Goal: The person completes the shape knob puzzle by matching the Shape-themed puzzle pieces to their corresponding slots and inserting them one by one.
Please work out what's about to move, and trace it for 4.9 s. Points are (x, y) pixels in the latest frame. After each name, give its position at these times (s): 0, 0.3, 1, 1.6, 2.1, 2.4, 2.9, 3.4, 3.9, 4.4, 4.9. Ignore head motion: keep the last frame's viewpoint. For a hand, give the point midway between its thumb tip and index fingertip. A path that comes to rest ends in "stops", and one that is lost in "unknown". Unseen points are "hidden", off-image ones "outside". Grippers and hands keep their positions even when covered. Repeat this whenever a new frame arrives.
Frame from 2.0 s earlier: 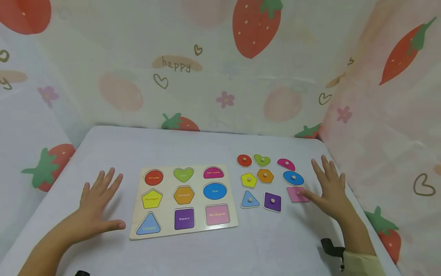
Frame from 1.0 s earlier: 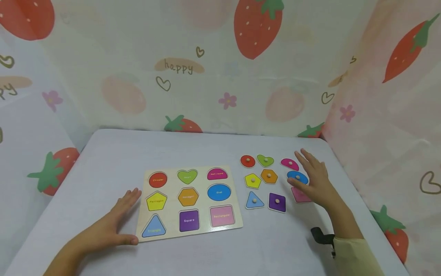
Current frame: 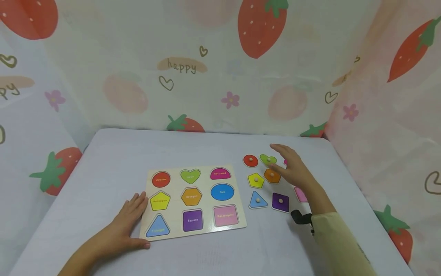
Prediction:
red circle puzzle piece: (251, 161) (251, 161) (251, 161) (251, 161) (249, 160) (248, 158) (235, 157) (217, 157) (201, 161) (186, 164) (175, 168)
right hand: (262, 154) (257, 152) (246, 153) (244, 158) (244, 157) (243, 155) (231, 155) (214, 154) (198, 157) (185, 160) (174, 164)

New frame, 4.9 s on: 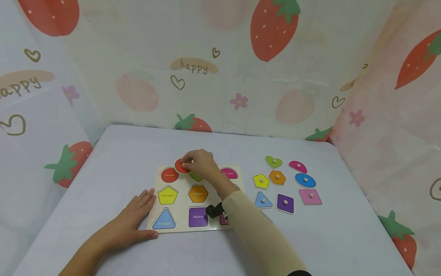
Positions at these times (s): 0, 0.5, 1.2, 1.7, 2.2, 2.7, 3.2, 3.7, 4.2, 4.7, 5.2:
red circle puzzle piece: (183, 166) (174, 171) (169, 174) stops
right hand: (182, 162) (174, 166) (169, 169) (169, 169) (174, 168) (181, 166) (188, 167) (196, 165) (225, 149) (257, 142) (267, 150)

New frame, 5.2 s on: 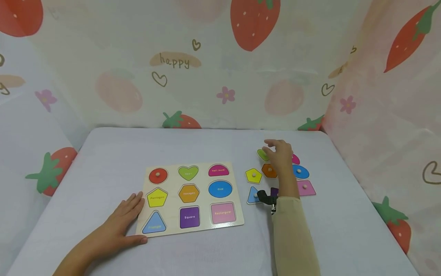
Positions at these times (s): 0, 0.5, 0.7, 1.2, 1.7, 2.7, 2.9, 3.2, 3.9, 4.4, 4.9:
green heart puzzle piece: (265, 155) (266, 155) (265, 155) (265, 155) (264, 145) (239, 142) (231, 141) (221, 145) (187, 164) (186, 170) (187, 173)
right hand: (259, 144) (260, 151) (260, 152) (261, 151) (260, 142) (236, 139) (229, 139) (221, 141) (190, 159) (187, 164) (187, 168)

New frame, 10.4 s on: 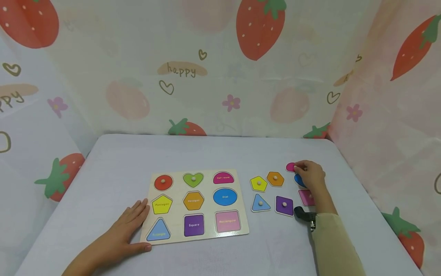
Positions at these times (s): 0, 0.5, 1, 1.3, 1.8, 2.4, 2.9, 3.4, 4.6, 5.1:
magenta semicircle puzzle piece: (295, 167) (295, 164) (292, 157) (287, 154) (280, 153) (264, 158) (245, 165) (225, 164) (222, 176) (222, 177)
right hand: (288, 164) (288, 160) (284, 155) (280, 152) (274, 151) (259, 156) (241, 162) (223, 161) (219, 171) (219, 172)

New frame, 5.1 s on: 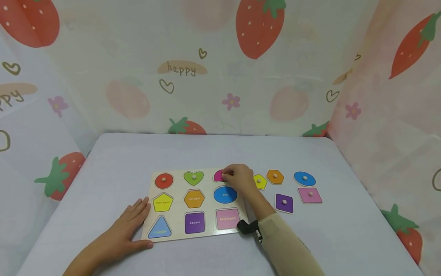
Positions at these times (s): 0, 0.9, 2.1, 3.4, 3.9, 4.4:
yellow pentagon puzzle piece: (260, 182) (260, 182) (258, 181) (259, 181) (258, 178) (241, 178)
right hand: (220, 170) (220, 170) (253, 174) (254, 176) (254, 173) (238, 173)

